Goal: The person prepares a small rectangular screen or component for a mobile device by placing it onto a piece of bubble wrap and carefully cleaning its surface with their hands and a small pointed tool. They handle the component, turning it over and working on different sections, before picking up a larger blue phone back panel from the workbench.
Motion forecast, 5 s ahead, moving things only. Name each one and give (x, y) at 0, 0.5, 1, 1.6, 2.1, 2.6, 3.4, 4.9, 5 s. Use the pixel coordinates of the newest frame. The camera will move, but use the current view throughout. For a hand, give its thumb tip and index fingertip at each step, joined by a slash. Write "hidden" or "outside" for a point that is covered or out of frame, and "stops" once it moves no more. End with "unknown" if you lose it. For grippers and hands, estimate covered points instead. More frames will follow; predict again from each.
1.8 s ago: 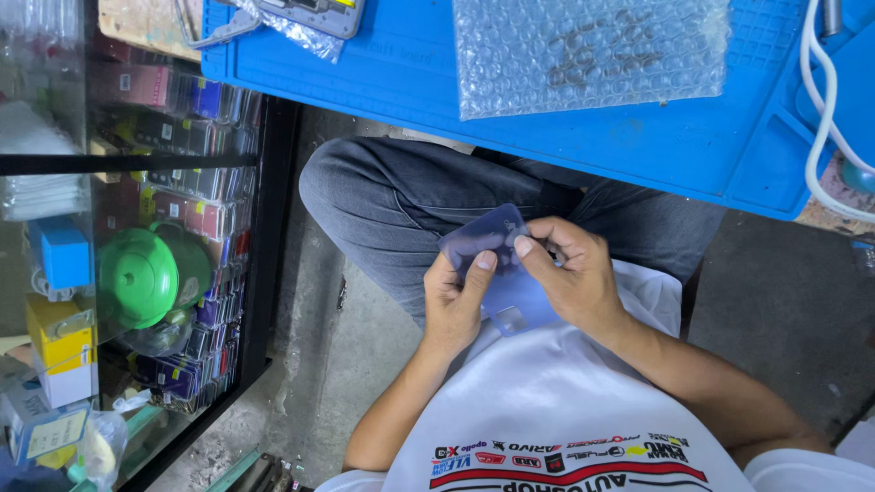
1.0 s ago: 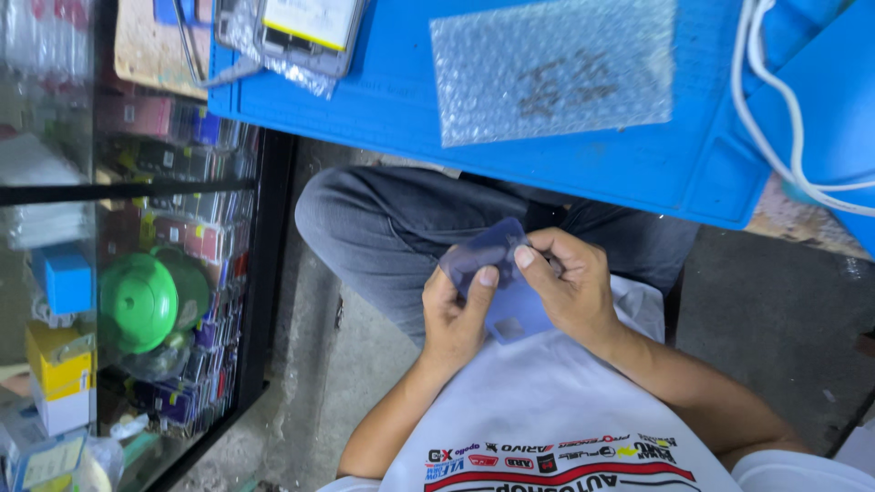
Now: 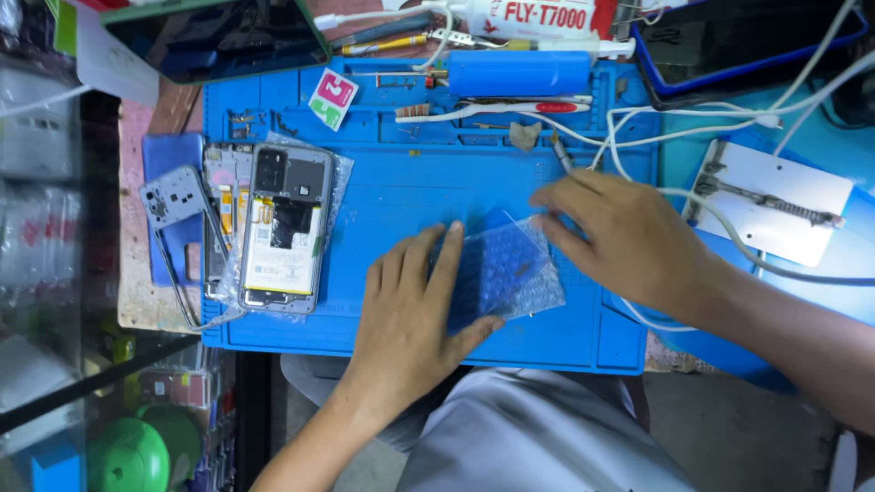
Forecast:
translucent blue phone back panel: (472, 273) (469, 276) (471, 273) (471, 279) (470, 278) (468, 282) (458, 303) stops
bubble wrap sheet: (485, 277) (490, 290) (491, 289) (491, 287) (492, 284) (488, 284) (467, 298) (474, 300) (474, 300)
silver precision craft knife: (563, 159) (563, 159) (563, 159) (563, 159) (563, 159) (563, 159) (546, 235) (594, 238) (593, 238)
small gray cloth scrap: (524, 135) (524, 135) (524, 135) (524, 135) (524, 135) (524, 135) (493, 194) stops
left hand: (493, 322)/(453, 226) (482, 327)/(452, 234) (482, 329)/(451, 234) (487, 328)/(457, 236) (483, 327)/(456, 236) (482, 331)/(455, 240) (499, 342)/(471, 275) (502, 337)/(461, 282) (500, 339)/(462, 282)
right hand: (541, 224)/(541, 203) (525, 269)/(546, 249) (520, 270)/(546, 251) (527, 265)/(545, 249) (525, 270)/(543, 253) (526, 268)/(545, 250) (520, 226)/(546, 197) (533, 280)/(523, 256) (530, 278)/(520, 254)

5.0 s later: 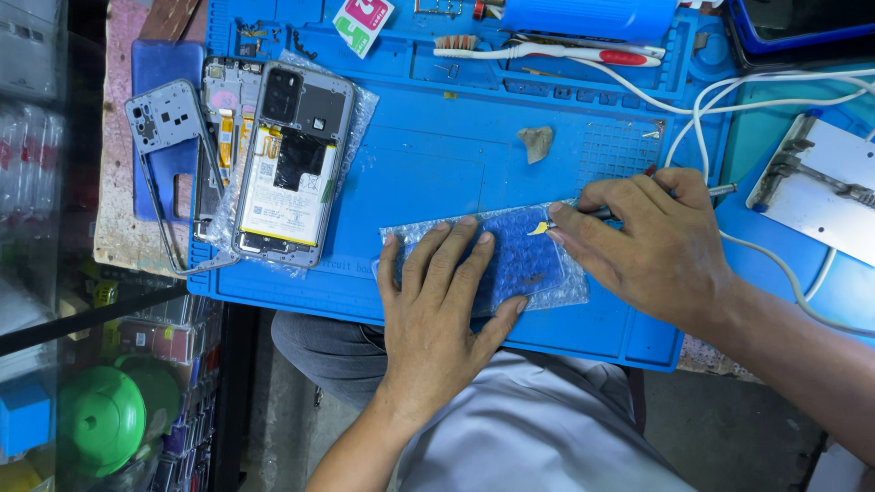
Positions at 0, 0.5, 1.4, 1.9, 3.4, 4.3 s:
left hand: (520, 305)/(486, 240) (523, 303)/(486, 240) (520, 305)/(485, 240) (521, 303)/(484, 240) (520, 302)/(484, 236) (525, 300)/(529, 260)
right hand: (560, 244)/(555, 216) (561, 248)/(555, 220) (558, 245)/(554, 217) (557, 247)/(554, 220) (560, 231)/(555, 197) (544, 223)/(566, 224)

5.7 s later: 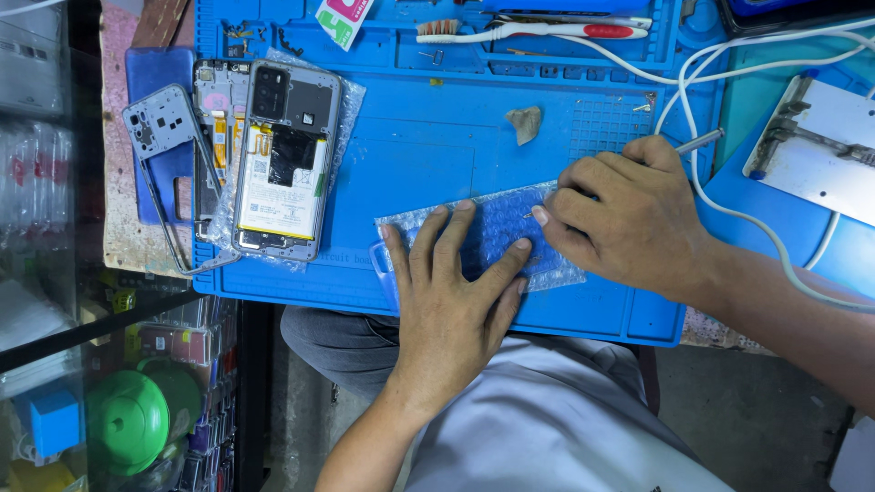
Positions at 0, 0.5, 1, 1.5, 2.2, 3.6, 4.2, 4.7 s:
silver precision craft knife: (628, 171) (627, 171) (627, 171) (651, 166) (598, 176) (662, 164) (652, 160) (644, 169)
left hand: (525, 285)/(526, 247) (525, 287)/(526, 248) (524, 286)/(525, 248) (525, 287)/(523, 214) (512, 292)/(505, 248) (513, 282)/(527, 171) (521, 283)/(539, 245) (516, 280)/(537, 240)
right hand: (542, 214)/(565, 218) (539, 209)/(562, 211) (542, 211)/(563, 213) (565, 184)/(588, 185) (517, 223)/(534, 220) (576, 191)/(596, 186) (563, 198)/(581, 188) (555, 215)/(574, 213)

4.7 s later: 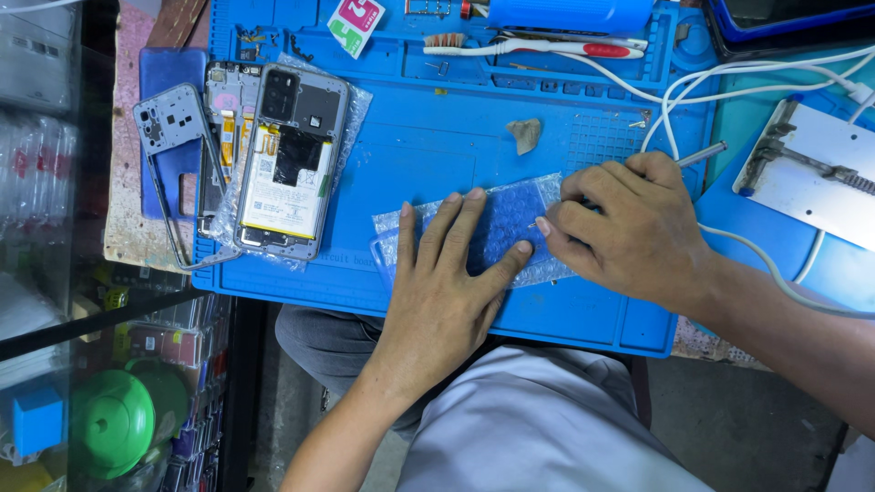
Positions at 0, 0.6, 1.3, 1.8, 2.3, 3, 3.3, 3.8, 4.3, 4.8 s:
left hand: (506, 288)/(528, 249) (507, 288)/(530, 251) (507, 287)/(530, 252) (507, 287)/(530, 250) (505, 287)/(528, 251) (504, 284)/(529, 251) (510, 280)/(534, 244) (510, 279)/(530, 244) (510, 282)/(523, 252) (511, 278)/(501, 252)

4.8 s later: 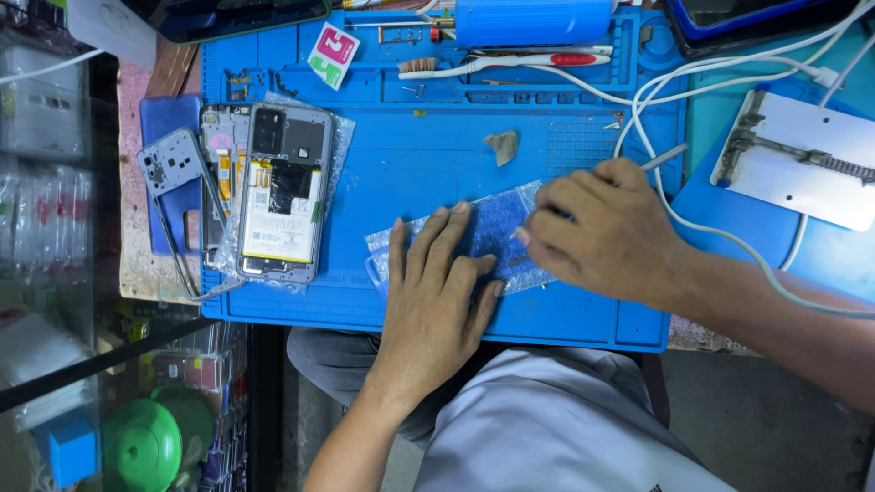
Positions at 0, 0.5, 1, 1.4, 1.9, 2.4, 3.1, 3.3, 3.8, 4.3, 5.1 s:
silver precision craft knife: (600, 193) (611, 189) (605, 191) (606, 192) (611, 186) (613, 187) (607, 190) (608, 191) (606, 199) (609, 194) (593, 217)
left hand: (500, 286)/(487, 261) (500, 287)/(485, 265) (499, 287)/(487, 265) (499, 289)/(484, 265) (497, 284)/(495, 218) (485, 297)/(483, 254) (488, 293)/(477, 257) (489, 293)/(479, 258) (489, 291)/(479, 254) (491, 294)/(479, 257) (486, 289)/(472, 250)
right hand: (521, 235)/(543, 234) (530, 233)/(550, 231) (527, 235)/(549, 233) (527, 236)/(547, 232) (545, 235)/(528, 217) (532, 230)/(549, 221) (532, 241)/(546, 234) (532, 240)/(548, 233) (533, 251)/(549, 245) (533, 241)/(549, 235) (554, 283)/(541, 275)

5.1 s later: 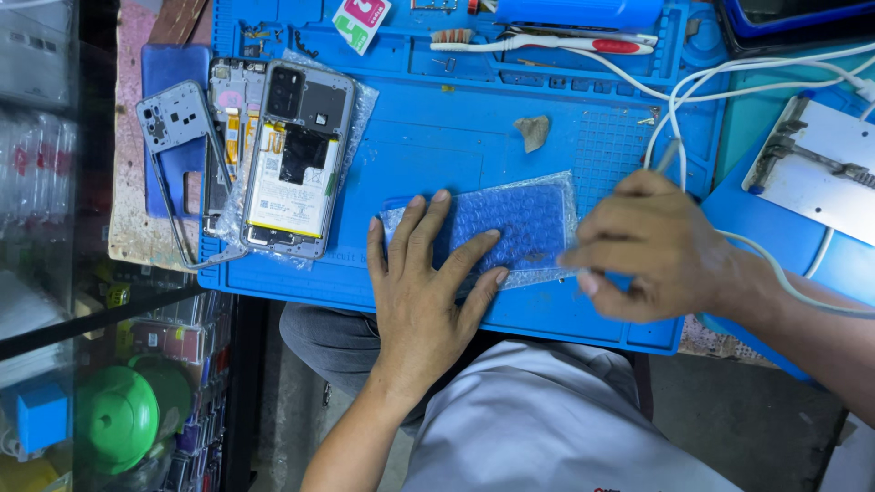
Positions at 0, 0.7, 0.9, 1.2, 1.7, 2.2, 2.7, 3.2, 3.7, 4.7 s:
silver precision craft knife: (626, 209) (623, 184) (621, 185) (622, 188) (623, 186) (624, 185) (624, 183) (617, 193) (618, 191) (618, 186)
left hand: (503, 278)/(492, 235) (506, 270)/(476, 214) stops
right hand: (576, 276)/(564, 266) (540, 228)/(558, 222) (537, 232)/(558, 227) (540, 234)/(559, 229) (537, 229)/(561, 227) (536, 226)/(558, 224) (536, 228)/(558, 226) (533, 234)/(551, 231) stops

